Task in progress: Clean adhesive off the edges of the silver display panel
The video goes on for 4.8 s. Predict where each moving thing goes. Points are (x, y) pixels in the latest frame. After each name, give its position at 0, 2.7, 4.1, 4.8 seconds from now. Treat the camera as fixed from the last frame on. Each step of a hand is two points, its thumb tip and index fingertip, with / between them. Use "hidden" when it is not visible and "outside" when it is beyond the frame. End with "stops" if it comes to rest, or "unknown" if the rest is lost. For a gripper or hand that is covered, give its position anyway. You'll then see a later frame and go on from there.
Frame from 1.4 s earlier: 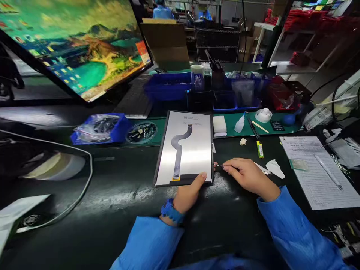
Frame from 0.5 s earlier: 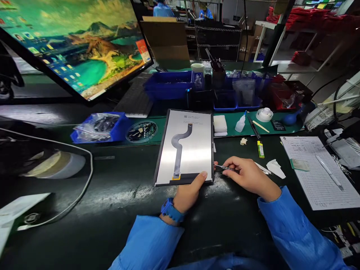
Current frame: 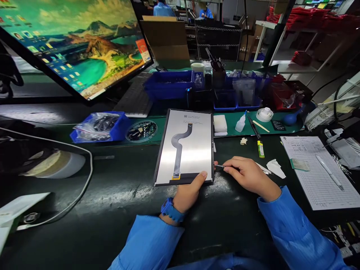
left hand: (206, 171)/(211, 162) (204, 180)/(207, 177) (204, 169)/(209, 161) (205, 169)/(210, 164)

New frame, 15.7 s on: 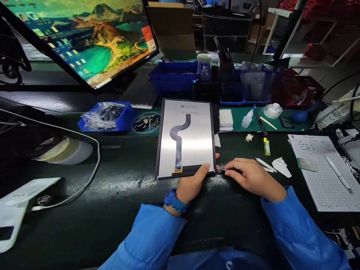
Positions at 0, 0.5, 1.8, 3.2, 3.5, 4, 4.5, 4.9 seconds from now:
black metal tweezers: (227, 170) (226, 170) (226, 171) (227, 173) (226, 172) (227, 172) (228, 172) (237, 170)
left hand: (208, 163)/(209, 151) (208, 163)/(209, 150) (209, 162)/(215, 155) (209, 163)/(211, 153) (209, 163)/(210, 153) (208, 162)/(211, 153) (208, 163)/(211, 154) (209, 163)/(214, 158)

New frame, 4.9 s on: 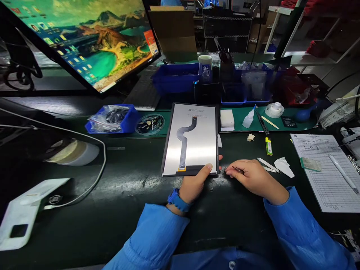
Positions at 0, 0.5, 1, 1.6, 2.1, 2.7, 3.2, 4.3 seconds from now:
silver display panel with ribbon cable: (191, 140) (188, 144) (175, 184) (169, 202) stops
black metal tweezers: (238, 170) (243, 160) (247, 160) (235, 228) (218, 217) (216, 217) (215, 218) (221, 215)
thin wooden stick: (267, 169) (267, 169) (267, 169) (267, 169) (265, 170) (279, 206) (265, 215) (265, 216)
left hand: (210, 164)/(216, 158) (208, 164)/(213, 158) (198, 196)/(195, 184) (220, 240)/(234, 233) (225, 221)/(222, 212) (226, 219)/(230, 218) stops
right hand: (227, 171)/(225, 175) (235, 156)/(229, 157) (236, 155)/(232, 159) (263, 216)/(248, 211) (262, 178)/(258, 171) (260, 202)/(255, 197) (246, 213)/(241, 214) (249, 210)/(244, 211)

